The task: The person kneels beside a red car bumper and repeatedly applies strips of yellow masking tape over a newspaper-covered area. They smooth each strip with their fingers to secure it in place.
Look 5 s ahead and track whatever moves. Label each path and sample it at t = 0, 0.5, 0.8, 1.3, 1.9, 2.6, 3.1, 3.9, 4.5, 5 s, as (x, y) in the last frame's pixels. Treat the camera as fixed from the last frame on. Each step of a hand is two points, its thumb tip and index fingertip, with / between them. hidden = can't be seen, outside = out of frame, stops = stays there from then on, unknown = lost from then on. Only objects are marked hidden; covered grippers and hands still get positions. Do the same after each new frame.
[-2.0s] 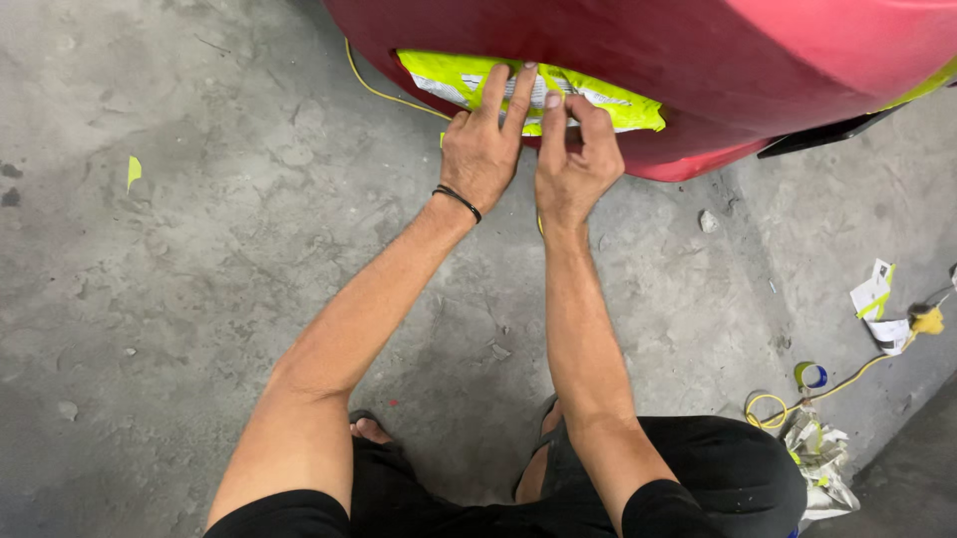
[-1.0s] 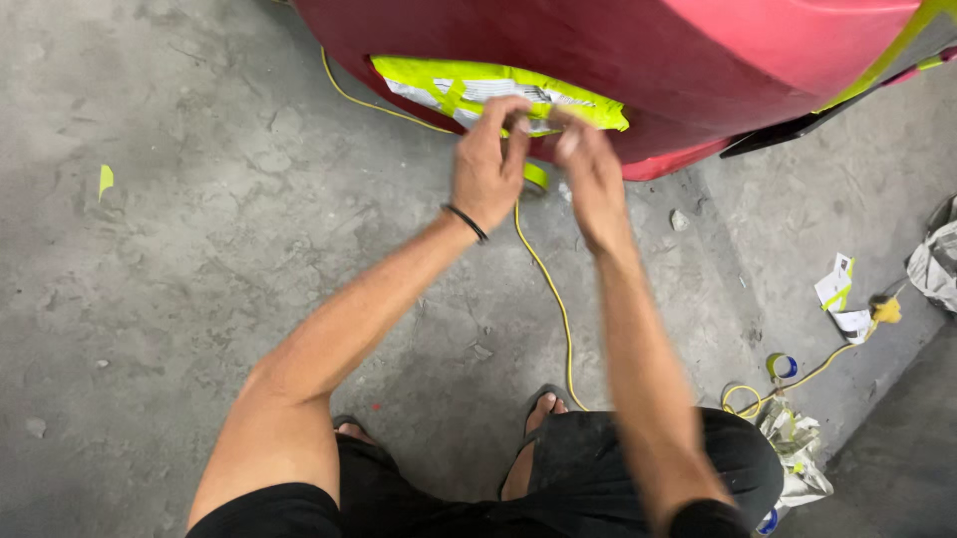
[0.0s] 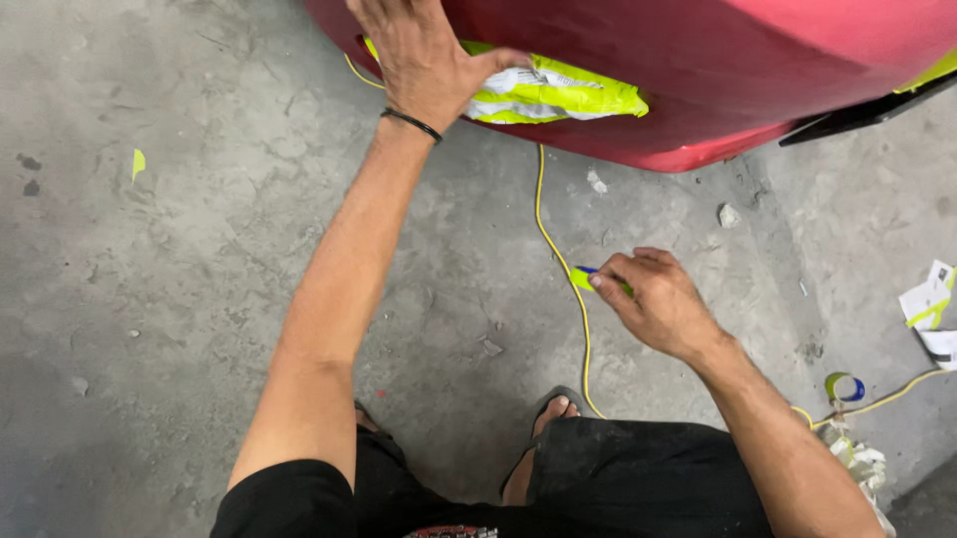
roll of yellow masking tape: (594, 278) (616, 266) (621, 262) (581, 255) (579, 242) (562, 259) (573, 233) (578, 184) (590, 203) (563, 208)
left hand: (514, 57)/outside (456, 41)/outside (369, 77)/(324, 24) (372, 117)/(322, 50) (410, 79)/(389, 32) (408, 75)/(364, 14) (477, 161)/(489, 157) (552, 234)/(558, 213) (558, 248)/(592, 224) (530, 235)/(569, 239)
right hand: (597, 283)/(604, 282) (617, 272)/(630, 272) (619, 269)/(634, 270) (576, 262)/(593, 258) (576, 245)/(591, 243) (557, 267)/(573, 262) (583, 234)/(584, 218) (567, 265)/(607, 227) (594, 252)/(630, 225) (569, 273)/(617, 239)

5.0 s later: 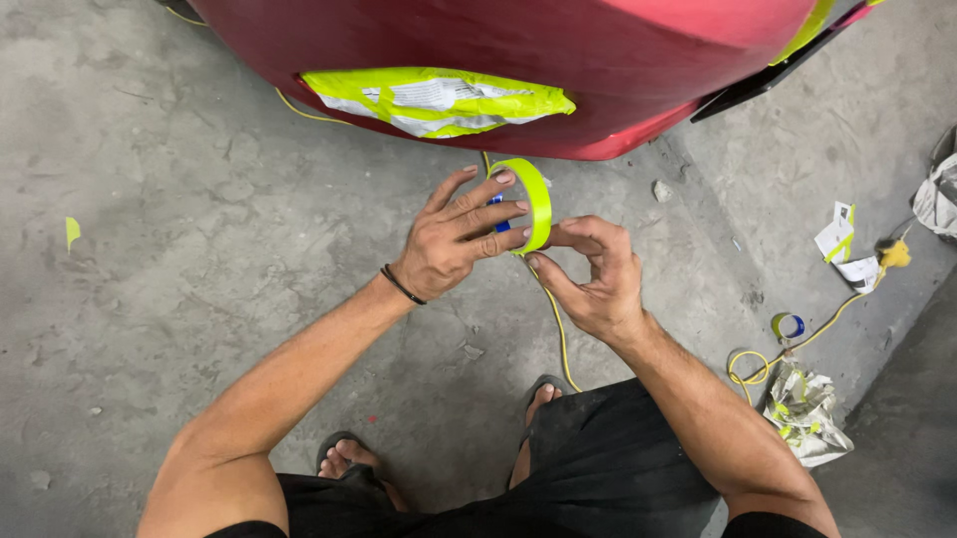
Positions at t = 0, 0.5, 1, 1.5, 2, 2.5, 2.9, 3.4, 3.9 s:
roll of yellow masking tape: (519, 206) (483, 204) (477, 232) (453, 235) (446, 246) (328, 208) (354, 289) (348, 197) (319, 167)
long strip of yellow tape: hidden hidden hidden hidden hidden (415, 217) (407, 210) (386, 148) (376, 114)
left hand: (495, 236)/(529, 233) (474, 241)/(501, 227) (460, 268)/(499, 248) (456, 275)/(475, 239) (434, 271)/(455, 256) (318, 201)/(329, 186) (361, 221)/(384, 244) (323, 131)/(347, 141) (317, 108)/(318, 108)
right hand: (535, 263)/(570, 225) (502, 252)/(512, 201) (499, 256)/(509, 222) (484, 240)/(486, 224) (474, 218)/(483, 216) (469, 209)/(472, 206) (426, 198)/(431, 196) (410, 134)/(424, 135) (412, 115)/(427, 118)

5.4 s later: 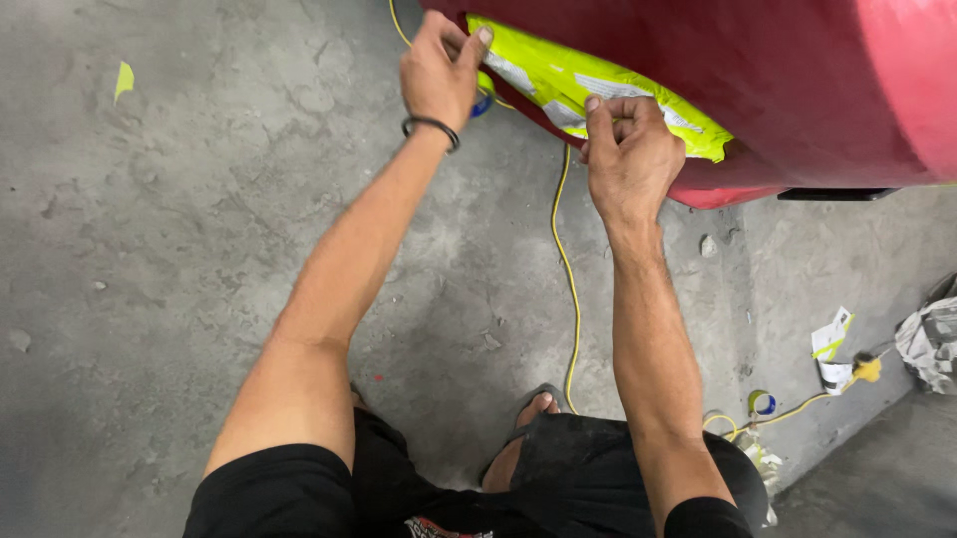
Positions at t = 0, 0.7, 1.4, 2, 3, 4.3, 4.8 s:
roll of yellow masking tape: (478, 94) (486, 128) (493, 157) hidden (641, 244) (601, 241) (587, 263)
left hand: (489, 27)/(461, 43) (601, 102)/(567, 83) (490, 110)/(473, 28) (526, 130)/(512, 48) (618, 282)/(635, 264) (600, 277)/(614, 257) (580, 279)/(596, 263)
right hand: (594, 98)/(602, 117) (642, 161)/(673, 179) (654, 274)/(672, 296) (660, 315)/(680, 328) (685, 283)/(706, 248) (631, 270)/(641, 259) (622, 257)/(628, 257)

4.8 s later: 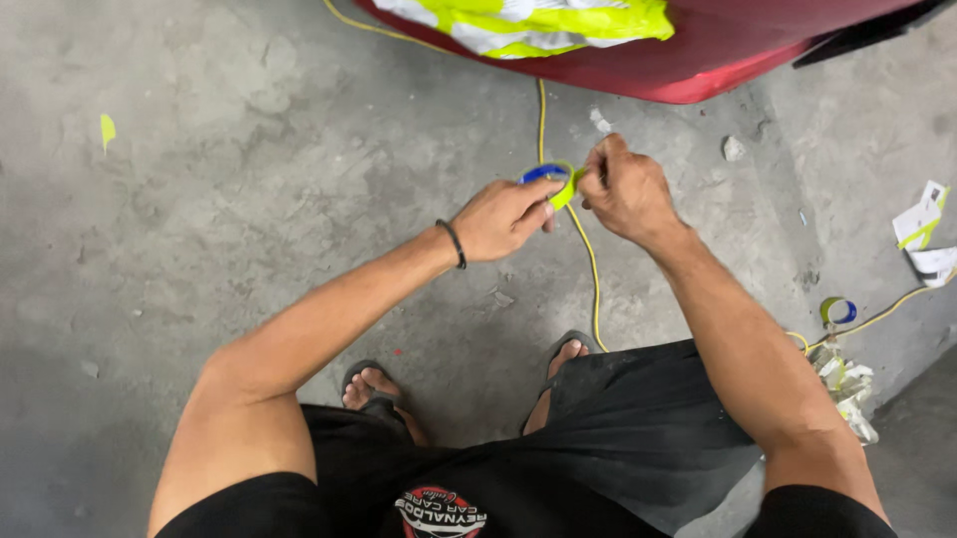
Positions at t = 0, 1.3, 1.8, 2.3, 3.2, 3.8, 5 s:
roll of yellow masking tape: (549, 185) (460, 126) hidden hidden (488, 98) (480, 165) (462, 124)
short strip of yellow tape: hidden (495, 87) hidden hidden (512, 43) (518, 54) (518, 54)
left hand: (540, 203)/(557, 183) (480, 92)/(464, 98) unknown
right hand: (587, 169)/(595, 168) (512, 98)/(532, 109) (512, 78)/(526, 83) (541, 64)/(543, 78) (529, 40)/(540, 66) (506, 145)/(492, 117) (494, 141)/(503, 104)

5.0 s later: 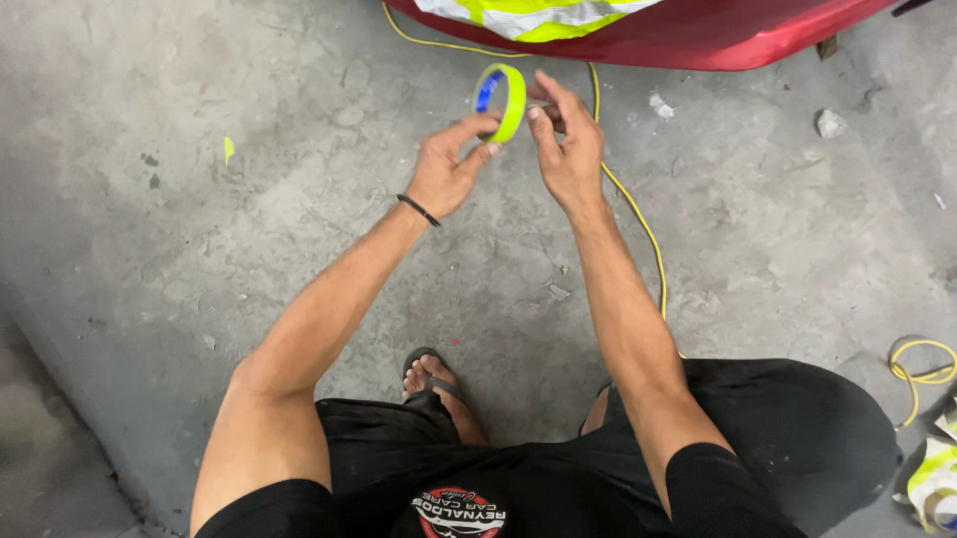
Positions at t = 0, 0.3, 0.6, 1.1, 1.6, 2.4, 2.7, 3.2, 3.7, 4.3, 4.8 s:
roll of yellow masking tape: (501, 103) (468, 82) (472, 88) (472, 123) (475, 129) (456, 145) (478, 159) (493, 150) (522, 142) (494, 130) (503, 81)
short strip of yellow tape: hidden hidden hidden hidden hidden hidden hidden (530, 156) (571, 147) (540, 80) (563, 56)
left hand: (494, 150)/(498, 128) (470, 130)/(475, 113) (470, 131)/(480, 119) (478, 161)/(486, 143) (484, 164)/(492, 144) (476, 164)/(475, 156) (490, 173)/(492, 163) (507, 163)/(508, 156) (523, 160)/(535, 148) (518, 99)/(500, 82) (516, 52)/(509, 53)
right hand: (533, 117)/(538, 78) (484, 141)/(509, 96) (477, 141)/(506, 100) (486, 148)/(496, 133) (493, 152)/(509, 130) (489, 142)/(491, 143) (502, 140)/(507, 141) (540, 161)/(563, 130) (559, 150)/(570, 143) (547, 81)/(562, 73) (548, 48)/(570, 43)

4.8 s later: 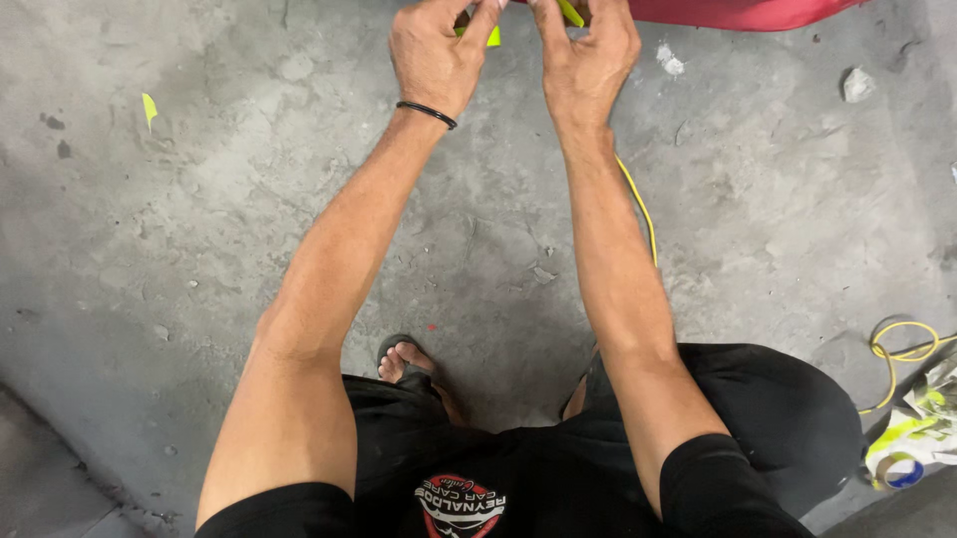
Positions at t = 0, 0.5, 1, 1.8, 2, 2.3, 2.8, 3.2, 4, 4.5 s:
roll of yellow masking tape: (481, 36) (500, 43) (516, 49) (577, 40) (585, 41) (510, 61) (518, 51) (525, 43) (441, 130) (404, 110)
short strip of yellow tape: (559, 6) (565, 13) hidden hidden hidden outside outside stops
left hand: outside outside/(462, 34) outside/(485, 34) outside/(565, 9) outside/(565, 7) outside/(495, 32) outside outside (439, 169)/(442, 132) (420, 154)/(407, 99)
right hand: outside outside/(570, 14) outside/(590, 17) (613, 21)/(624, 50) (619, 24)/(625, 37) outside outside outside outside (612, 19)/outside

